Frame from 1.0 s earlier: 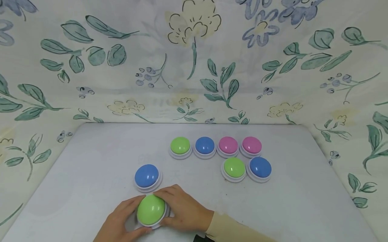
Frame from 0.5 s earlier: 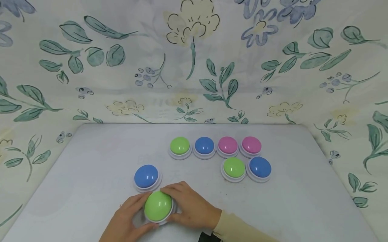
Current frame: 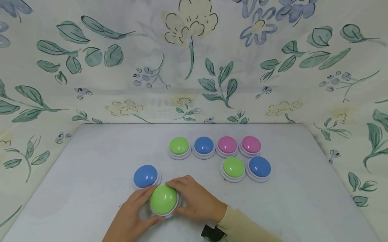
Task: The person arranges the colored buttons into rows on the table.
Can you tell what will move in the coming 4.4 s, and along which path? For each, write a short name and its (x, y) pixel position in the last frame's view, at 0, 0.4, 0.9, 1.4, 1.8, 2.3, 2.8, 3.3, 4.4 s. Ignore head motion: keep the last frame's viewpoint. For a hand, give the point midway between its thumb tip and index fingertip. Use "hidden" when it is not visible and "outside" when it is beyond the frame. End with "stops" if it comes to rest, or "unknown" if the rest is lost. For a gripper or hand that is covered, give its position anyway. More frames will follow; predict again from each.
green dome button with white base: (164, 201) (170, 194) (176, 186) (183, 179) (189, 173) (195, 169) (200, 168) (204, 167) (207, 169)
left hand: (153, 200) (158, 194) (164, 186) (169, 179) (174, 173) (181, 169) (186, 168) (191, 168) (194, 170)
right hand: (159, 195) (165, 190) (172, 182) (178, 176) (183, 171) (189, 167) (194, 166) (198, 166) (201, 167)

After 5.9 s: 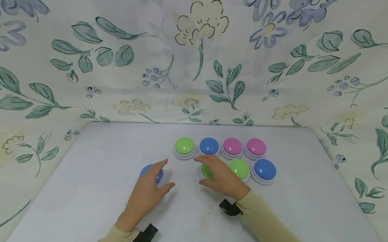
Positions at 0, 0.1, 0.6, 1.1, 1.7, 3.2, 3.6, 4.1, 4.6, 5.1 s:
blue dome button with white base: (152, 175) (152, 175) (152, 175) (152, 175) (152, 175) (153, 179) (154, 177) (158, 176) (163, 174) (169, 172)
left hand: (162, 172) (159, 172) (147, 171) (138, 174) (136, 178) (139, 179) (140, 178) (144, 176) (149, 175) (154, 173)
right hand: (187, 169) (184, 169) (170, 170) (158, 173) (152, 175) (149, 174) (150, 173) (154, 172) (159, 171) (164, 169)

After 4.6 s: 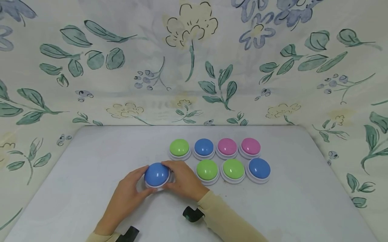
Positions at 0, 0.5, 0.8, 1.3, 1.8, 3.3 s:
blue dome button with white base: (157, 175) (163, 174) (166, 173) (170, 172) (174, 172) (179, 172)
left hand: (143, 177) (148, 175) (152, 174) (156, 173) (160, 172) (166, 173)
right hand: (154, 173) (159, 171) (162, 170) (166, 169) (170, 168) (174, 168)

